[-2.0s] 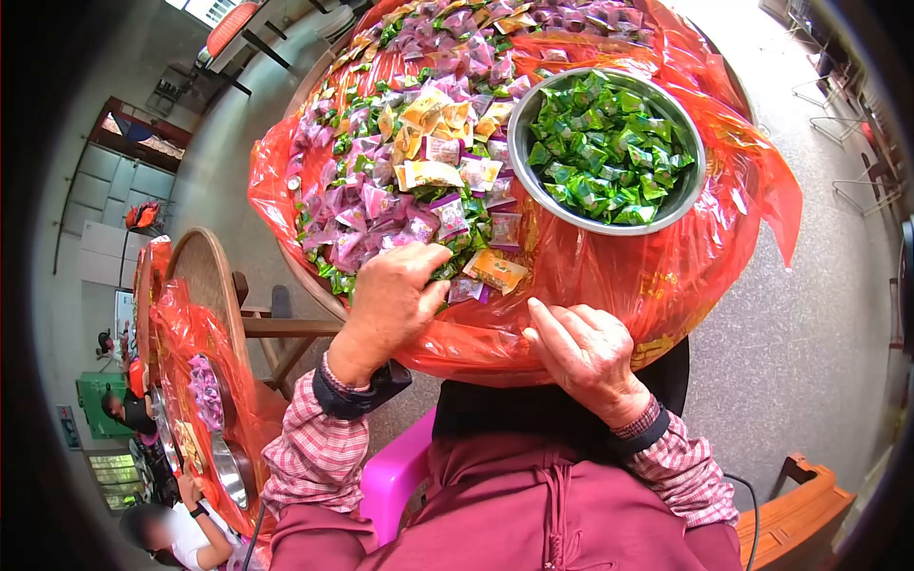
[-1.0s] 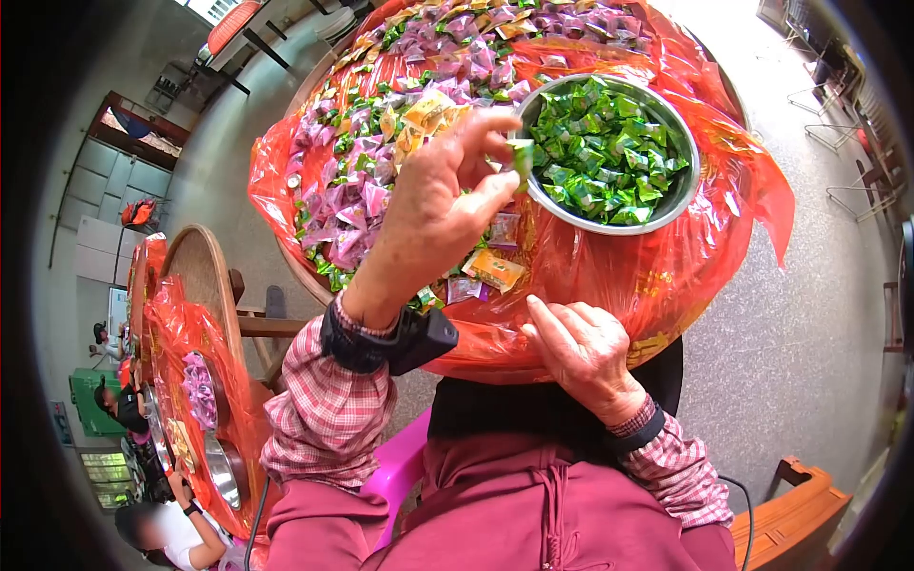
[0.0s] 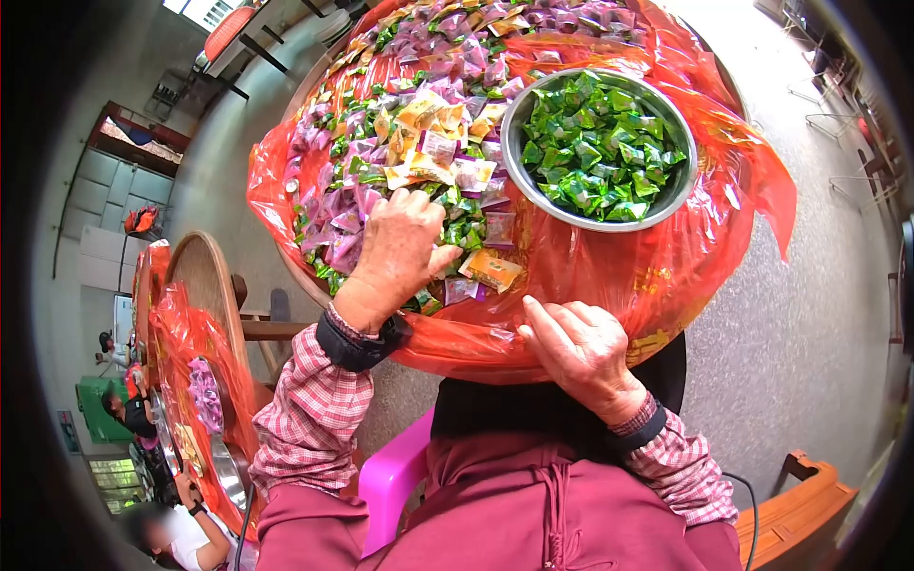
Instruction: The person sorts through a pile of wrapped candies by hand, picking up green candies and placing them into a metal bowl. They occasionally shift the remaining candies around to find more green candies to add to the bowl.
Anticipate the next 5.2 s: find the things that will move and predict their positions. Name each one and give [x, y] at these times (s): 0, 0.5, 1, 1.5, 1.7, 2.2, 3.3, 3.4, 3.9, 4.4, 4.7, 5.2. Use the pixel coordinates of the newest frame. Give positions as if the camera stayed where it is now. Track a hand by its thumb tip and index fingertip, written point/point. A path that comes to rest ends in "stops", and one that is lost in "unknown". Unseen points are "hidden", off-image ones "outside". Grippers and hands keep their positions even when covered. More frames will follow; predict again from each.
green wrapped candy: hidden hidden hidden [478, 171] [539, 151] hidden hidden hidden hidden hidden hidden hidden
green wrapped candy: hidden hidden hidden hidden hidden hidden [445, 196] [481, 165] hidden hidden hidden hidden
left hand: [452, 250]/[432, 228] [439, 265]/[430, 237] [443, 249]/[429, 240] [471, 188]/[462, 184] [533, 158]/[523, 146] [428, 276]/[437, 245] [432, 218]/[431, 210] [465, 193]/[466, 188] [483, 250]/[484, 226] [470, 255]/[465, 242] [452, 247]/[452, 229] [509, 179]/[507, 151]

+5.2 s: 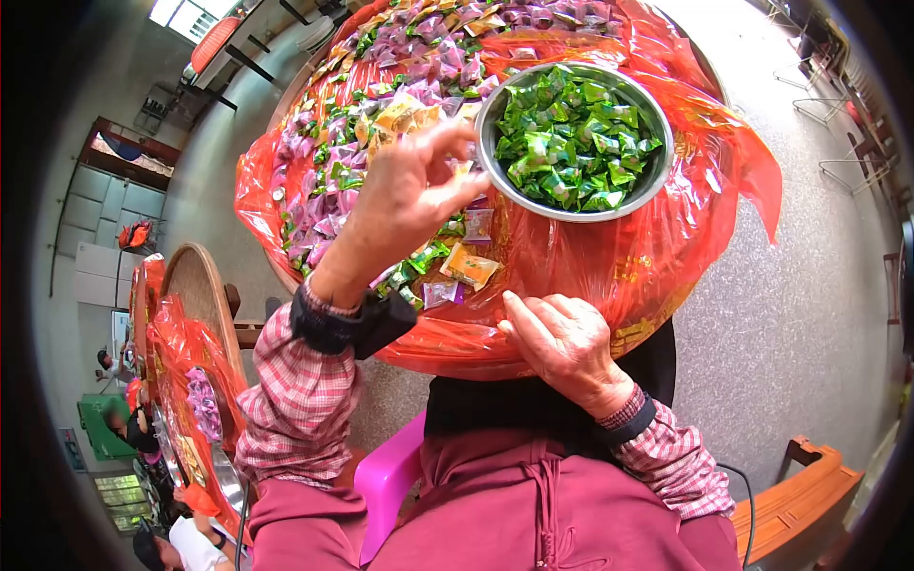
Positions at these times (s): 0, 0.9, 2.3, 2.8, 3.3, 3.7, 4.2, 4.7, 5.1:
left hand: [478, 175]/[475, 147] [411, 263]/[406, 245] [437, 199]/[427, 192] [432, 189]/[425, 169] [419, 211]/[409, 199] [485, 130]/[481, 108] [435, 221]/[426, 202] [454, 176]/[440, 177] [482, 146]/[482, 136]

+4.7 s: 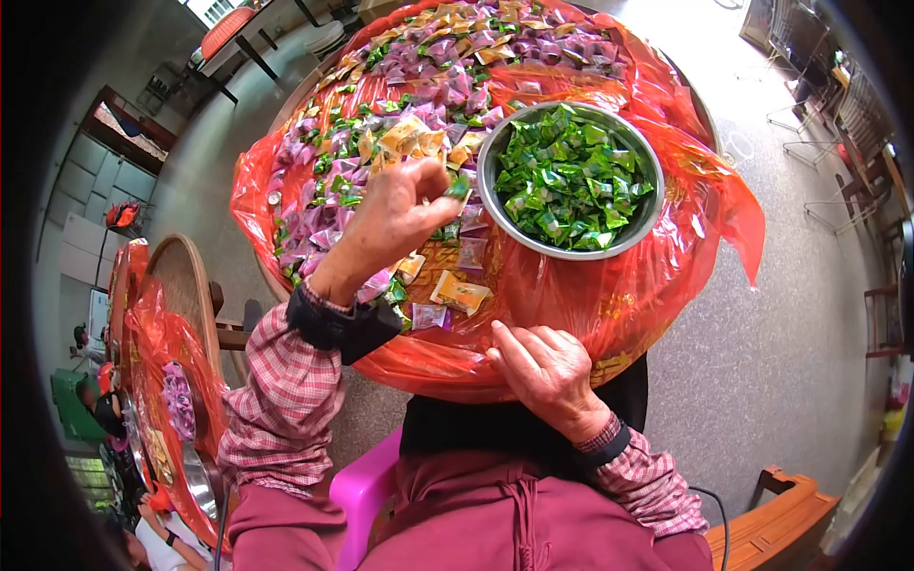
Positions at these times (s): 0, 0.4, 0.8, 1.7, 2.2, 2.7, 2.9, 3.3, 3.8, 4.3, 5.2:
left hand: [456, 206]/[442, 205] [486, 179]/[487, 170] [445, 238]/[454, 219] [443, 216]/[443, 208] [435, 217]/[447, 203] [435, 232]/[438, 226] [431, 229]/[431, 225] [440, 234]/[428, 214] [428, 239]/[431, 222] [442, 224]/[438, 211] [397, 222]/[392, 212]

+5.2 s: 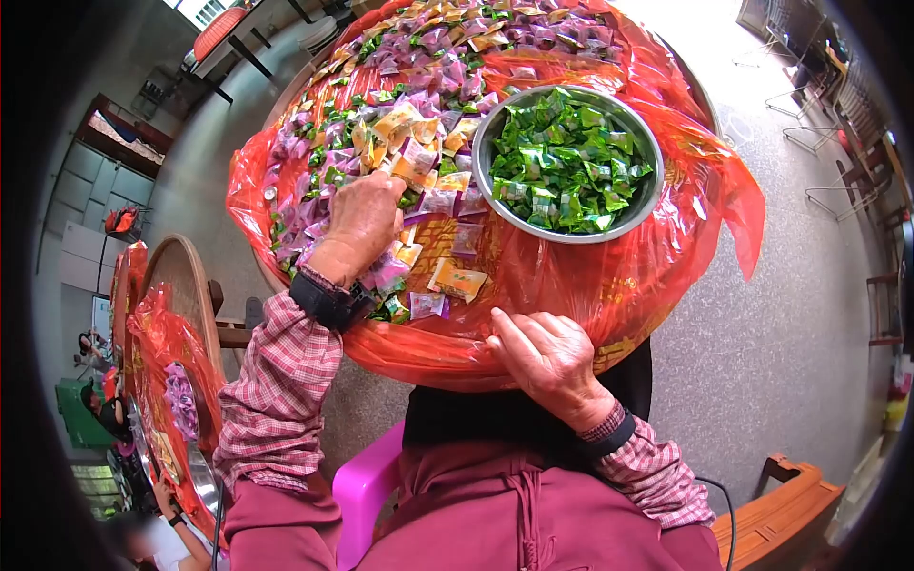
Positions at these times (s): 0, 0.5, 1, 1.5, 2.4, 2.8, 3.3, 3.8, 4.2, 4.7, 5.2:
green wrapped candy: hidden hidden hidden hidden [402, 241] [515, 171] hidden hidden hidden hidden hidden
left hand: [393, 211]/[388, 201] [437, 182]/[426, 176] [405, 276]/[413, 262] [382, 278]/[386, 260] [396, 246]/[401, 242] [497, 169]/[502, 156] [380, 303]/[378, 290] [388, 286]/[381, 271] [472, 183]/[469, 173] [362, 296]/[370, 279] [397, 265]/[400, 250]

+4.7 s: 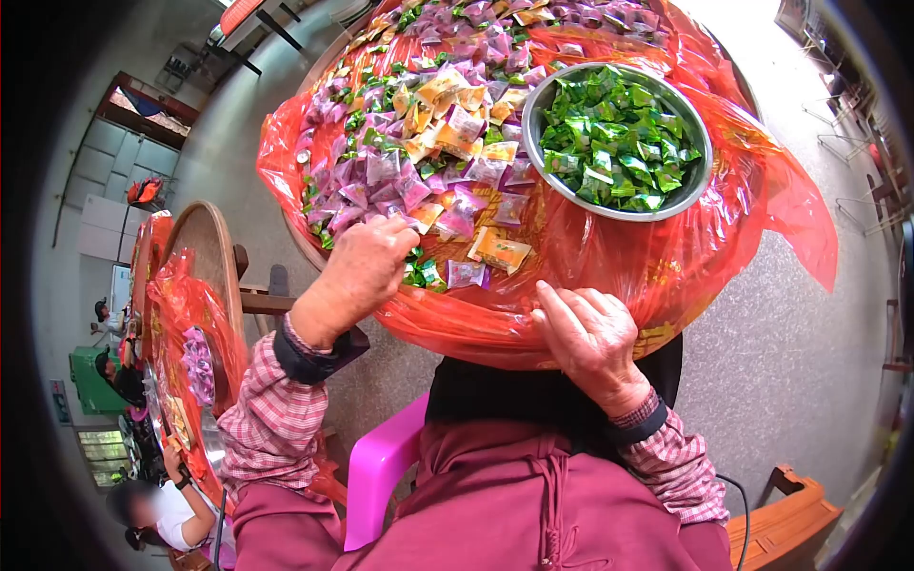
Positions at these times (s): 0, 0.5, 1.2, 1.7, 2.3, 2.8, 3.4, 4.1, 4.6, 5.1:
left hand: [398, 262]/[408, 244] [441, 229]/[444, 214] [407, 265]/[419, 249] [403, 277]/[403, 271] [414, 259]/[423, 237] [433, 245]/[432, 231] [442, 259]/[450, 243] [411, 274]/[419, 261] [426, 290]/[428, 260] [417, 283]/[417, 255]

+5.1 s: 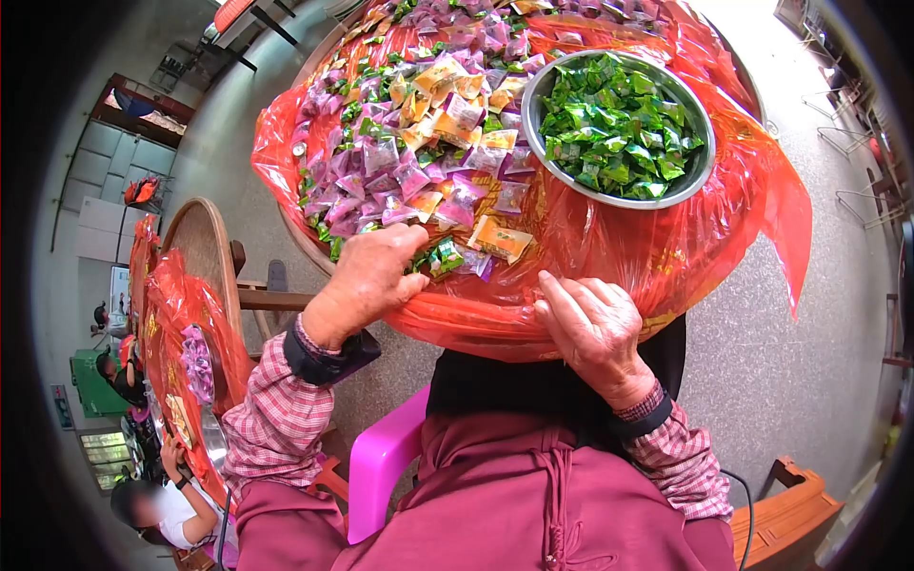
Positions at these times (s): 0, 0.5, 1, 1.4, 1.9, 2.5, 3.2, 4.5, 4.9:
green wrapped candy: [446, 257] [446, 257] [446, 257] [451, 262] [491, 172] hidden hidden hidden hidden
green wrapped candy: hidden hidden hidden hidden [432, 261] [432, 261] [417, 218] hidden hidden
green wrapped candy: hidden hidden hidden hidden hidden hidden hidden [397, 232] [417, 206]
left hand: [415, 274]/[415, 246] [422, 222]/[433, 199] [485, 198]/[500, 173] [433, 259]/[455, 243] [475, 189]/[473, 180] [446, 272]/[443, 240] [413, 224]/[424, 216] [392, 241]/[384, 224] [406, 222]/[409, 204]

